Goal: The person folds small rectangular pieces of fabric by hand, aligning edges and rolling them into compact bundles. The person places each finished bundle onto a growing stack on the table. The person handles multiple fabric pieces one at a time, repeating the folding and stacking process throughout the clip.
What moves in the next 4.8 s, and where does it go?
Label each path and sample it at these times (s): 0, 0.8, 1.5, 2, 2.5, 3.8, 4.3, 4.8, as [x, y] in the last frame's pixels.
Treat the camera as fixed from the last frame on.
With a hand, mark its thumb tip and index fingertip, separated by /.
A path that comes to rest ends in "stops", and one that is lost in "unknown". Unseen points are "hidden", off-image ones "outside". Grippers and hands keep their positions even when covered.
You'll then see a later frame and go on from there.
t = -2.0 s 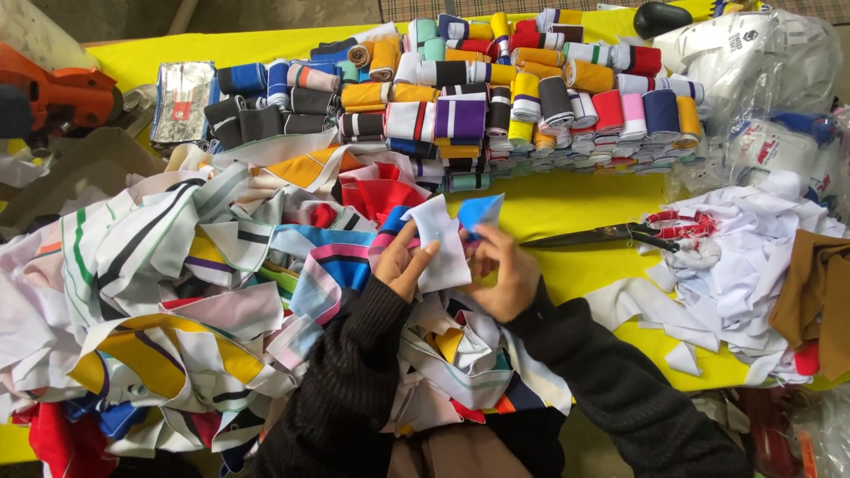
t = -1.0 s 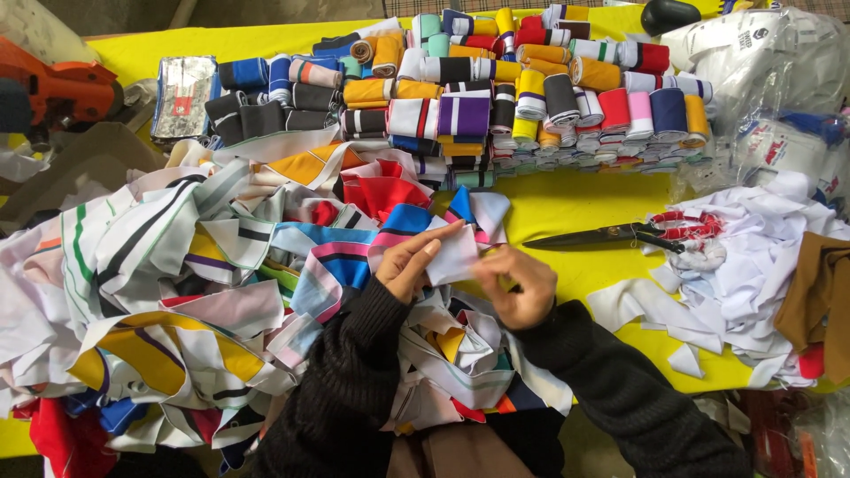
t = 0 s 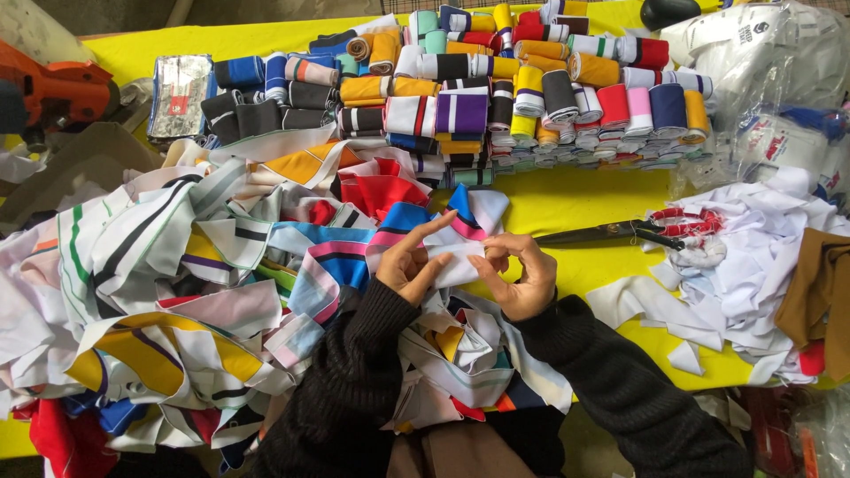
left hand: [447, 259]/[447, 216] [451, 260]/[452, 217] [461, 264]/[464, 224] [445, 256]/[443, 213] [443, 250]/[428, 191] [431, 249]/[442, 218] [448, 259]/[446, 220] [461, 259]/[463, 215]
right hand: [474, 252]/[485, 241] [467, 275]/[459, 268] [470, 262]/[466, 253] [467, 257]/[462, 247] [463, 264]/[466, 246] [471, 269]/[467, 261] [485, 251]/[486, 226] [480, 255]/[492, 223]

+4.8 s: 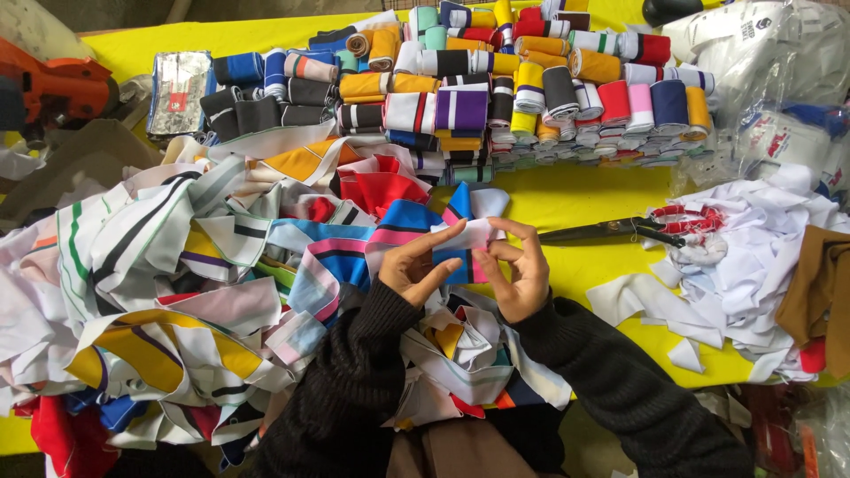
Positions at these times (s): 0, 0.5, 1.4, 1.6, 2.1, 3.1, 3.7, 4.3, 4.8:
left hand: [461, 257]/[463, 213] [446, 249]/[450, 218] [458, 258]/[455, 214] [458, 268]/[455, 227] [453, 256]/[452, 221] [440, 250]/[445, 217] [458, 267]/[456, 221] [451, 256]/[448, 215] [443, 254]/[439, 221]
right hand: [480, 253]/[493, 222] [450, 285]/[469, 246] [467, 265]/[467, 258] [467, 261]/[468, 254] [476, 254]/[484, 248] [461, 285]/[450, 280] [469, 258]/[470, 244] [474, 255]/[481, 244] [456, 267]/[456, 252]

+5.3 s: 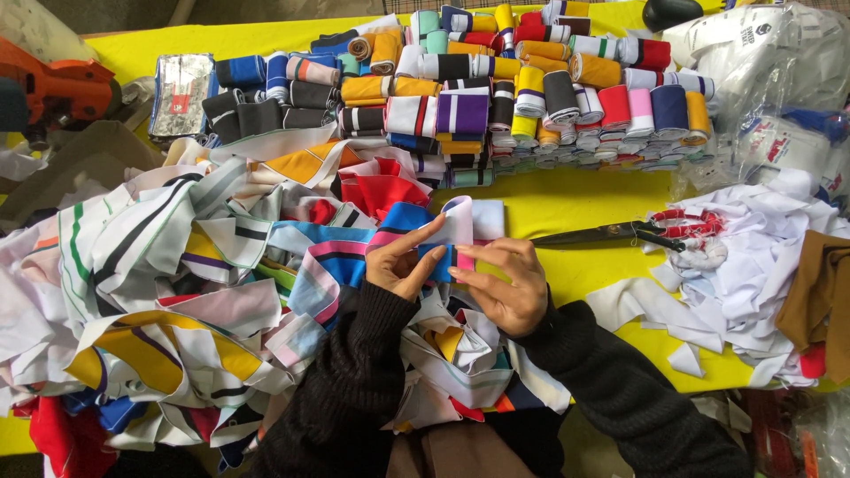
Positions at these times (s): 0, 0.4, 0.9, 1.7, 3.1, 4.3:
left hand: [439, 249]/[438, 218] [433, 252]/[437, 215] [454, 262]/[455, 221] [423, 256]/[423, 219] [442, 255]/[434, 214] [465, 278]/[459, 229]
right hand: [461, 276]/[454, 275] [461, 287]/[451, 281] [469, 255]/[475, 246] [567, 208]/[550, 179] [433, 304]/[473, 221] [475, 258]/[469, 248]

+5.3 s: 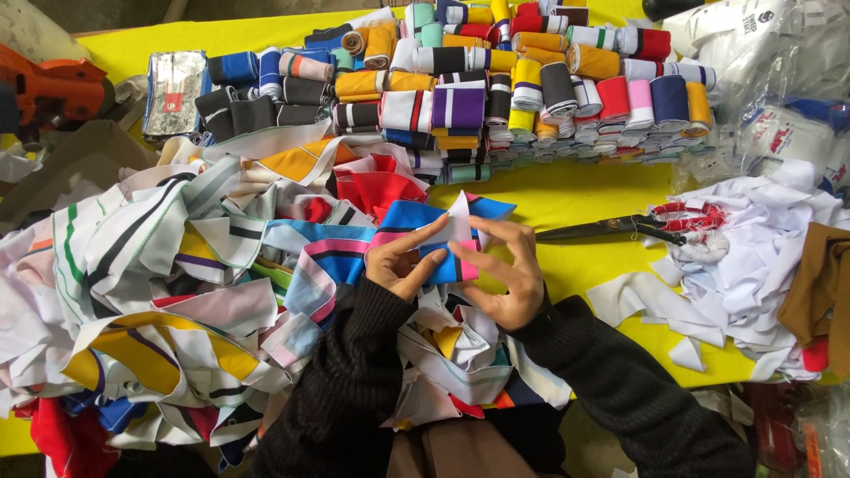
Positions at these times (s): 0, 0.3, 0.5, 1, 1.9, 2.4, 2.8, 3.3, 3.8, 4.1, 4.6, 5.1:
left hand: [439, 251]/[440, 213] [437, 252]/[441, 219] [430, 247]/[437, 216] [453, 256]/[452, 212] [443, 256]/[436, 214] [440, 251]/[435, 213] [429, 245]/[424, 207] [441, 253]/[427, 204] [450, 260]/[430, 202] [442, 254]/[423, 199] [444, 254]/[434, 208] [459, 262]/[464, 222]
right hand: [460, 270]/[452, 250] [455, 284]/[449, 275] [457, 291]/[451, 280] [463, 262]/[462, 248] [445, 283]/[451, 236] [457, 285]/[452, 276] [474, 273]/[471, 261] [467, 260]/[465, 245] [466, 260]/[459, 242] [459, 269]/[448, 262] [459, 281]/[451, 266] [470, 262]/[464, 245]

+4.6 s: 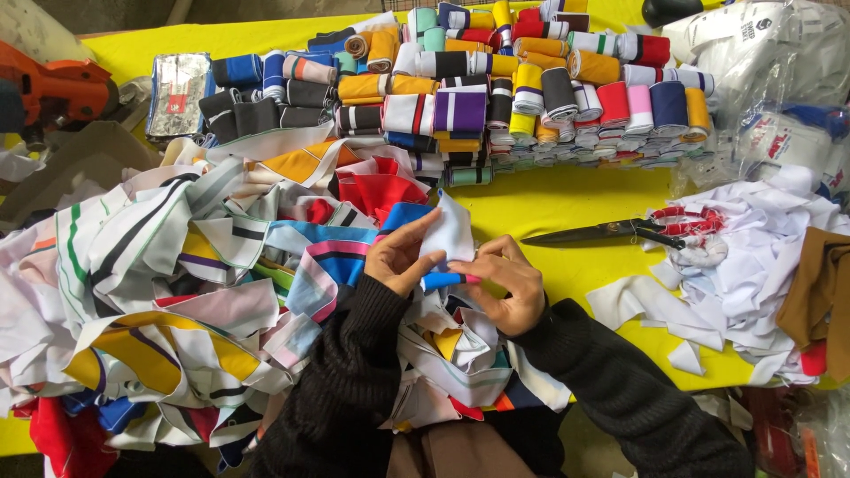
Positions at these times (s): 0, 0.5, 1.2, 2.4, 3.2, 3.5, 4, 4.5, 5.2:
blue and pink striped fabric strip with white backing: [445, 267] [453, 262] [440, 254] [447, 258] [444, 258] [442, 257] [436, 278] [454, 267] [463, 293]
left hand: [445, 256]/[435, 211] [460, 265]/[465, 225] [438, 253]/[438, 217] [451, 263]/[448, 224] [446, 261]/[439, 221] [446, 258]/[439, 219] [432, 246]/[441, 221] [436, 254]/[459, 231] [467, 301]/[482, 277]
right hand: [460, 284]/[452, 269] [471, 265]/[465, 248] [460, 273]/[451, 256] [472, 259]/[475, 242] [442, 291]/[476, 215] [462, 272]/[449, 262] [450, 310]/[440, 305] [476, 269]/[468, 260] [493, 240]/[484, 225]

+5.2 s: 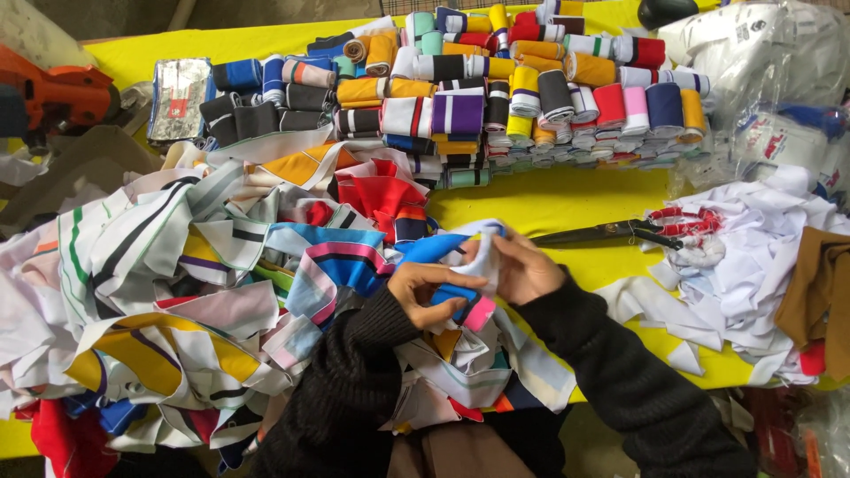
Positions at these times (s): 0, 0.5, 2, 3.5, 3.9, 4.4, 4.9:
blue and pink striped fabric strip with white backing: [464, 295] [465, 308] [455, 260] [444, 272] [458, 263] [449, 256] [445, 263]
left hand: [466, 302]/[482, 279] [462, 313]/[483, 281] [460, 275]/[461, 221] [440, 257]/[446, 222] [438, 253]/[446, 217] [443, 256]/[438, 219] [454, 261]/[447, 217]
right hand: [492, 242]/[484, 227] [563, 211]/[567, 179] [473, 262]/[475, 239] [461, 282]/[457, 277] [480, 259]/[477, 243] [439, 298]/[487, 211] [434, 312]/[477, 221]

